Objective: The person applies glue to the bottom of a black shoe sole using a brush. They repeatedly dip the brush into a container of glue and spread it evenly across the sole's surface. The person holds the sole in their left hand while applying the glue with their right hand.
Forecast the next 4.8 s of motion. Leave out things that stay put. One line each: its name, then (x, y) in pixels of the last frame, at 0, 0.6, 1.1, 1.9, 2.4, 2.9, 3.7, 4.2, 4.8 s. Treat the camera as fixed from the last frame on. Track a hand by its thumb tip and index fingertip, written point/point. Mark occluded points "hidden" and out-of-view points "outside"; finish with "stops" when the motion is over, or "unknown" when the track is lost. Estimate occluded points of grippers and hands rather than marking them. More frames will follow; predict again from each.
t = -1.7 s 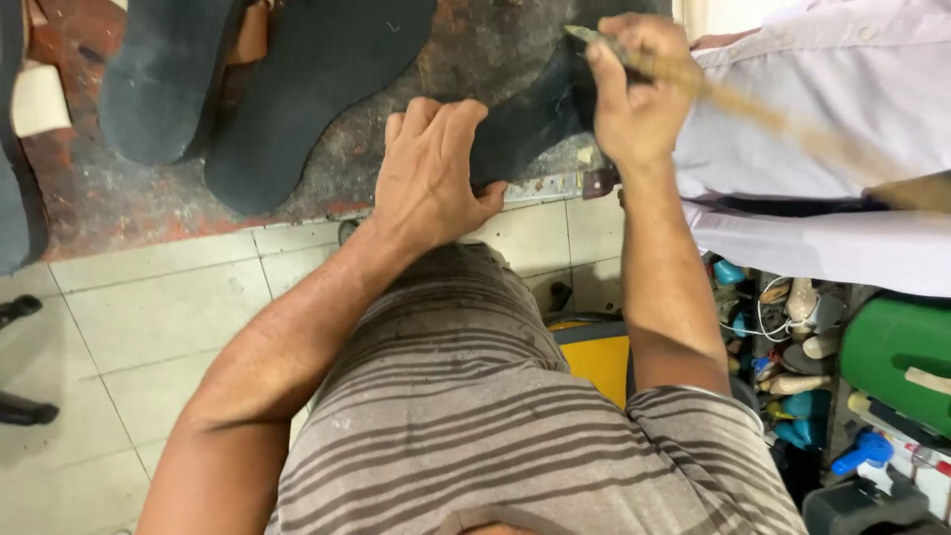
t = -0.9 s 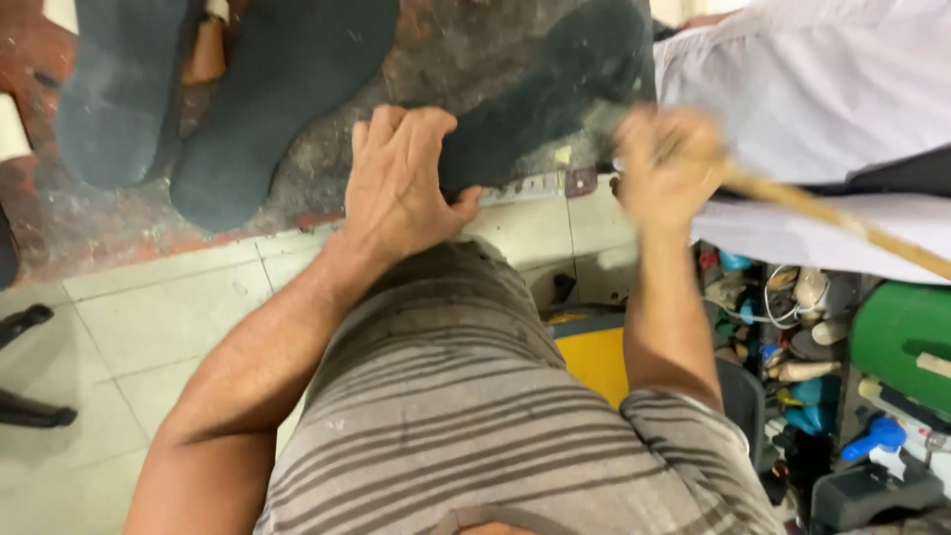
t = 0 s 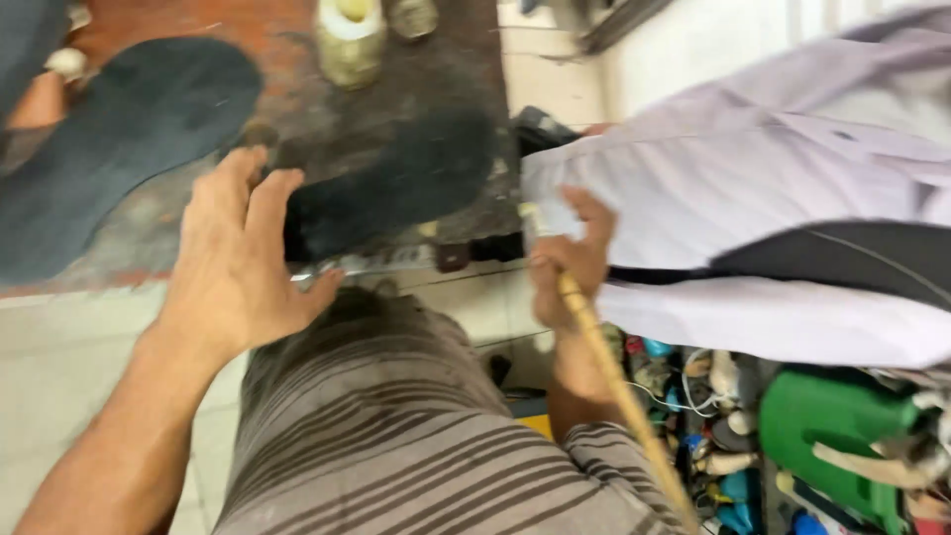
long wooden glue brush: (612, 374) (525, 351) (333, 419) outside (390, 502) (560, 435) (587, 344) (522, 188) (469, 247)
black shoe sole: (386, 186) (406, 187) outside outside stops
black shoe sole: (111, 149) (111, 149) (111, 149) (111, 149) (133, 192) (323, 220) (388, 195) (372, 197) (369, 195)
left hand: (336, 270)/(291, 174) (323, 270)/(338, 175) outside (51, 272)/outside (208, 177)/(190, 50) (401, 244)/(461, 159) (316, 248)/(280, 177) (309, 251)/(265, 173) (306, 251)/(268, 183)
right hand: (544, 260)/(531, 258) (503, 332)/(497, 333) (290, 401)/(310, 396) (59, 468)/(133, 420) (345, 413)/(353, 405) (519, 351)/(508, 356) (540, 256)/(531, 254) (458, 232)/(454, 227) (447, 272)/(434, 269)

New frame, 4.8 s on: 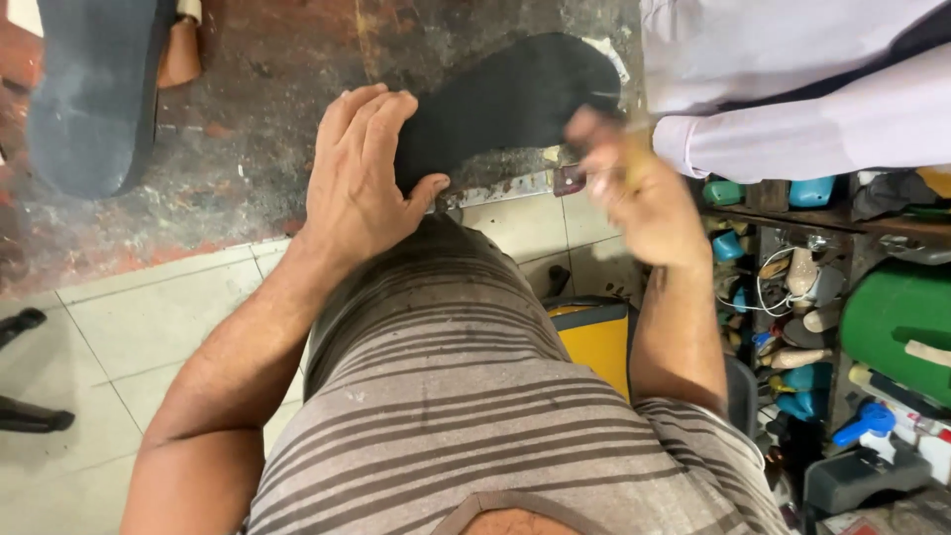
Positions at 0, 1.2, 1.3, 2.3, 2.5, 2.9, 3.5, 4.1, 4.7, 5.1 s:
long wooden glue brush: (627, 160) outside outside (750, 37) (761, 112) (782, 150) (812, 133) (824, 113) (819, 141) (827, 71)
black shoe sole: (505, 107) (507, 91) (507, 91) (507, 91) (507, 91) (506, 96) (508, 90) stops
left hand: (442, 175)/(411, 103) outside outside outside (435, 6)/outside (431, 184)/(398, 100) (428, 170)/(400, 93) stops
right hand: (600, 190)/(583, 187) outside outside (753, 11)/(762, 13) (701, 69)/(732, 65) (641, 74)/(660, 81) (671, 64)/(677, 76) (674, 54)/(680, 68) (683, 98)/(694, 104) (675, 32)/(691, 46)

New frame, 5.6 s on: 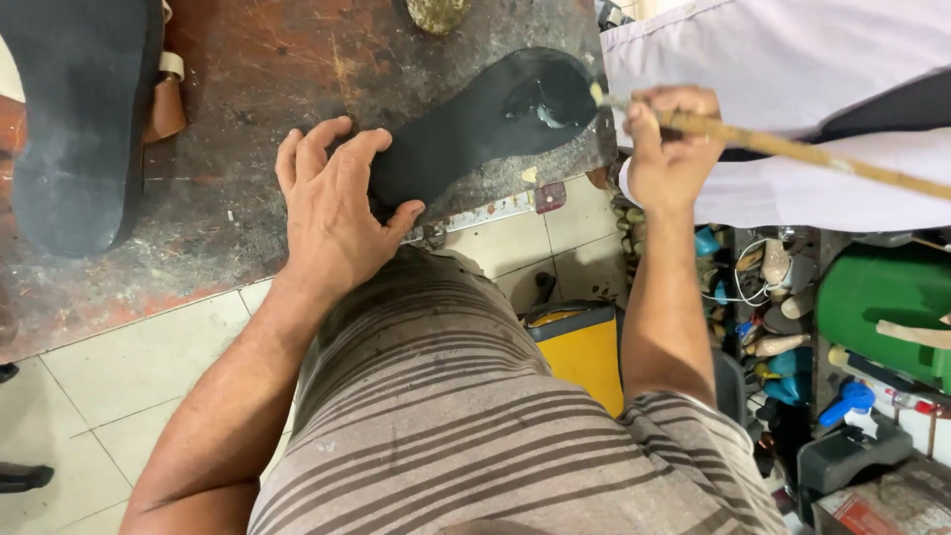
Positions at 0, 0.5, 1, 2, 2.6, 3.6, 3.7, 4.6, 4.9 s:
long wooden glue brush: (773, 144) (751, 144) (710, 76) (692, 144) (718, 250) (756, 145) (754, 213) (765, 129) (752, 66)
right hand: (630, 100)/(648, 104) (634, 109)/(647, 123) (578, 59)/(595, 74) (564, 129)/(583, 135) (577, 167)/(578, 180) (632, 88)/(641, 97) (633, 126)/(631, 139) (651, 86)/(662, 96) (606, 50)/(629, 62)

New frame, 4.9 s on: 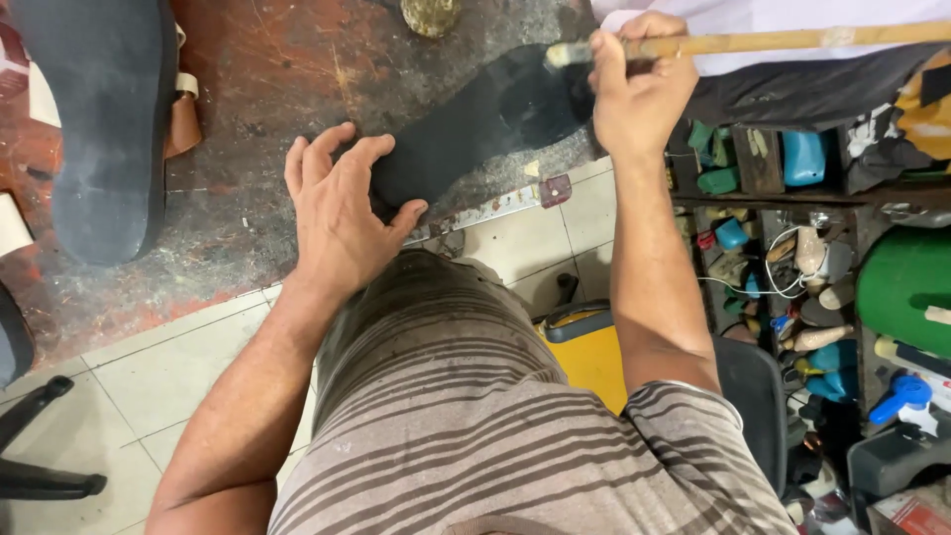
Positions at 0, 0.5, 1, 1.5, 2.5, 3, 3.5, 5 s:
long wooden glue brush: (750, 42) (740, 132) (767, 92) (757, 185) outside outside (699, 117) (660, 206)
small glue jar with white rim: (429, 15) (429, 15) (429, 15) (429, 15) outside outside (410, 43) (410, 43)
left hand: (418, 206)/(386, 145) (418, 205)/(383, 145) (419, 205)/(384, 145) (422, 200)/(387, 133) (456, 41)/outside (452, 46)/outside (394, 107)/(358, 33) (406, 205)/(381, 137)
right hand: (601, 39)/(623, 48) (566, 71)/(572, 82) (593, 62)/(601, 73) (578, 142)/(596, 158) outside outside (589, 105)/(606, 94) (501, 153)/(516, 156)

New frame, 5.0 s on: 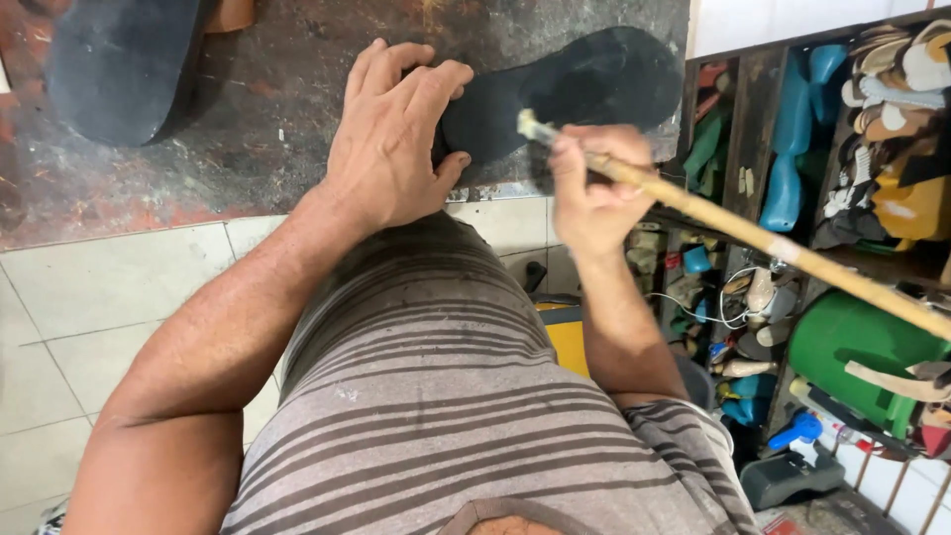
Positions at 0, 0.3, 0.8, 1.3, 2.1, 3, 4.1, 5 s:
long wooden glue brush: (736, 226) (743, 252) (785, 190) (729, 117) (700, 255) (756, 241) (713, 206) (804, 96)
right hand: (581, 130)/(600, 137) (600, 139)/(619, 147) (651, 120)/(659, 129) (565, 73)/(577, 85) (529, 148)/(521, 152) (622, 155)/(614, 170) (611, 82)/(599, 95) (599, 83)/(618, 82)

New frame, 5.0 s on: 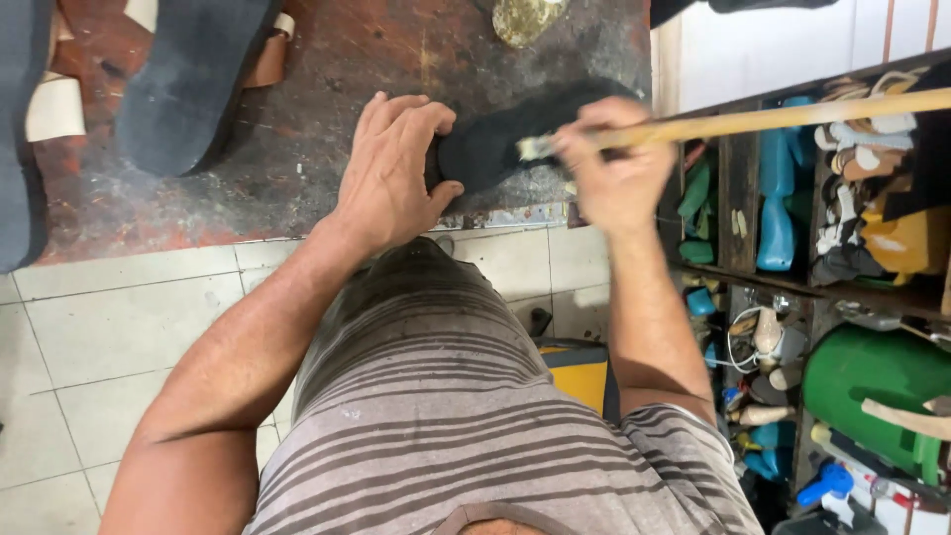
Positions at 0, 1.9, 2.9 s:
long wooden glue brush: (736, 123) (637, 135) (606, 149)
left hand: (456, 189)/(445, 124) (357, 147)/(394, 85) (356, 163)/(366, 153)
right hand: (567, 122)/(582, 119) (528, 139)/(541, 129) (484, 158)/(495, 158)

